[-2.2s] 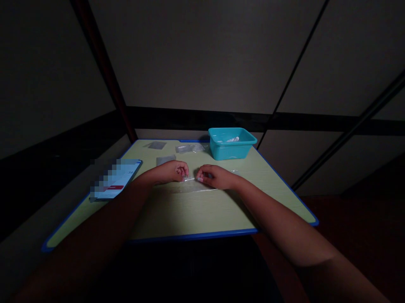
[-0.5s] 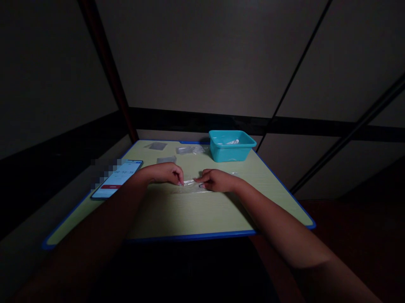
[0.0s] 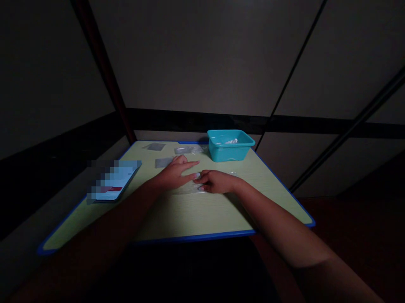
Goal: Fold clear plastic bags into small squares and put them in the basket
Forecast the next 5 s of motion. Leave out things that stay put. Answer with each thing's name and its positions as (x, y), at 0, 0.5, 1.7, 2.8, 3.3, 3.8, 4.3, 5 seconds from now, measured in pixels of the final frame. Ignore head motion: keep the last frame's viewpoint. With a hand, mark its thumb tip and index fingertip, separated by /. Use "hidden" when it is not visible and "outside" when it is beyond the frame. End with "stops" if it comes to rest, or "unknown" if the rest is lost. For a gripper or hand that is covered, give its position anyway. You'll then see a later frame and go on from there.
clear plastic bag: (195, 186) (198, 186) (198, 178) (197, 179) stops
left hand: (196, 175)/(197, 165) (208, 190)/(198, 173) (183, 167)/(181, 166) (184, 174)/(183, 174) (184, 179)/(183, 179) (183, 178)/(183, 179) (182, 181)/(182, 182) (183, 180)/(180, 182)
right hand: (202, 190)/(197, 189) (202, 190)/(198, 189) (206, 179)/(195, 171) (202, 182)/(196, 173) (203, 183)/(195, 173) (199, 188)/(192, 177) (198, 189)/(193, 183) (197, 188)/(194, 176)

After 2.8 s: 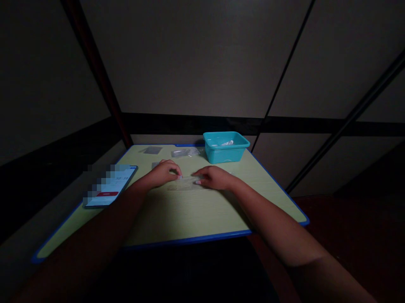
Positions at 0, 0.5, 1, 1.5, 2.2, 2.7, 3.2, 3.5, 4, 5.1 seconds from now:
clear plastic bag: (194, 182) (194, 183) (192, 184) (190, 185) (192, 184) (201, 183) (202, 184) (205, 182) stops
left hand: (181, 176)/(180, 177) (180, 181)/(179, 182) (180, 181)/(179, 182) (178, 184)/(179, 185) (180, 182)/(177, 184) (202, 186)/(202, 172) (203, 194)/(198, 179) stops
right hand: (198, 184)/(193, 175) (199, 185)/(191, 176) (195, 190)/(189, 180) (194, 191)/(189, 185) (194, 191)/(191, 179) (198, 190)/(200, 188) (207, 184)/(203, 171) (209, 178)/(201, 170) (214, 180)/(207, 178) (203, 178)/(202, 176)

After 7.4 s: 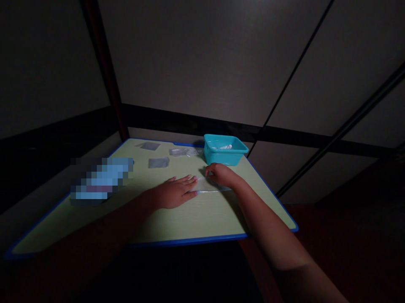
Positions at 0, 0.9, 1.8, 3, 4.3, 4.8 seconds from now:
clear plastic bag: (204, 183) (204, 184) (202, 184) (197, 182) (200, 182) (192, 182)
left hand: (197, 193)/(200, 182) (198, 195)/(199, 183) (195, 189)/(198, 178) (191, 188)/(190, 173) (188, 180)/(189, 171) (174, 154)/(169, 162)
right hand: (211, 177)/(206, 177) (206, 177)/(206, 178) (204, 179)/(206, 178) (196, 193)/(197, 173) (215, 168)/(215, 171) (216, 179)/(221, 179)

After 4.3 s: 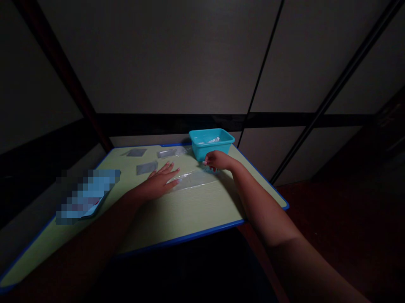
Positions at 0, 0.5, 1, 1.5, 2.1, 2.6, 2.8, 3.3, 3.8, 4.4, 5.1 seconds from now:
clear plastic bag: (191, 179) (184, 181) (191, 179) (194, 179) (193, 177) (197, 177) (196, 178) (195, 176) (198, 177) (196, 171) (185, 184)
left hand: (178, 180)/(179, 170) (158, 157)/(155, 165) (172, 185)/(164, 183) (191, 188)/(188, 171) (182, 187)/(184, 172) (189, 199)/(193, 177) (188, 197)/(193, 179) (187, 193)/(193, 179) (188, 194)/(194, 182) (188, 197)/(194, 183) (189, 197)/(192, 187)
right hand: (204, 163)/(205, 166) (206, 173)/(212, 173) (214, 173)/(216, 169) (212, 173)/(214, 170) (212, 169)/(214, 169) (211, 172)/(215, 172) (211, 170)/(215, 171) (211, 167)/(214, 168) (209, 170)/(215, 172) (197, 154)/(196, 147) (175, 177)/(172, 160)

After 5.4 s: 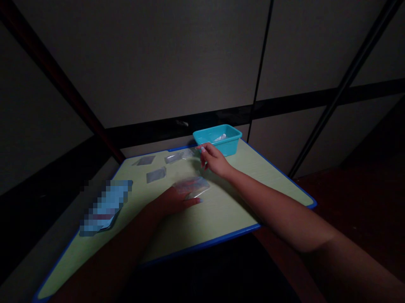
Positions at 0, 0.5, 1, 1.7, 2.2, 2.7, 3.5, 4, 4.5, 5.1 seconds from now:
clear plastic bag: (192, 186) (191, 185) (189, 184) (187, 191) (188, 191) (186, 192) (194, 195) (186, 192) (192, 191) (196, 189)
left hand: (199, 200)/(205, 188) (200, 199)/(206, 186) (198, 198)/(204, 187) (173, 163)/(177, 169) (182, 186)/(182, 177) (181, 185)/(180, 177) (207, 198)/(202, 171) (207, 194)/(203, 175) (207, 195)/(200, 177) (205, 193)/(200, 178)
right hand: (199, 151)/(195, 151) (207, 197)/(198, 170) (202, 191)/(195, 171) (199, 191)/(192, 174) (197, 203)/(191, 173) (190, 201)/(186, 177) (198, 205)/(187, 187) (199, 204)/(187, 185) (204, 200)/(190, 177) (202, 202)/(193, 175)

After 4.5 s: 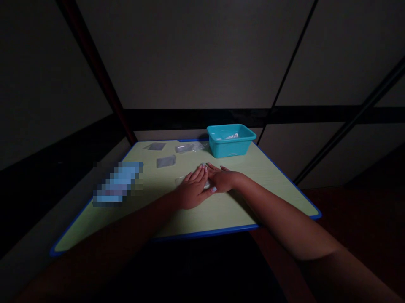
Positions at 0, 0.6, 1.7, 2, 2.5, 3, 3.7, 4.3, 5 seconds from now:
left hand: (214, 188)/(208, 171) (211, 187)/(208, 172) (182, 147)/(190, 165) (181, 148)/(171, 159) (189, 157)/(177, 167) (183, 152)/(176, 163) (179, 143)/(181, 164) (196, 172)/(192, 171) (198, 183)/(198, 180)
right hand: (209, 193)/(199, 169) (207, 194)/(201, 167) (203, 165)/(204, 170) (203, 168)/(208, 169) (209, 165)/(218, 165) (207, 170)/(207, 168) (204, 173)/(199, 172) (207, 180)/(201, 174) (208, 183)/(201, 176)

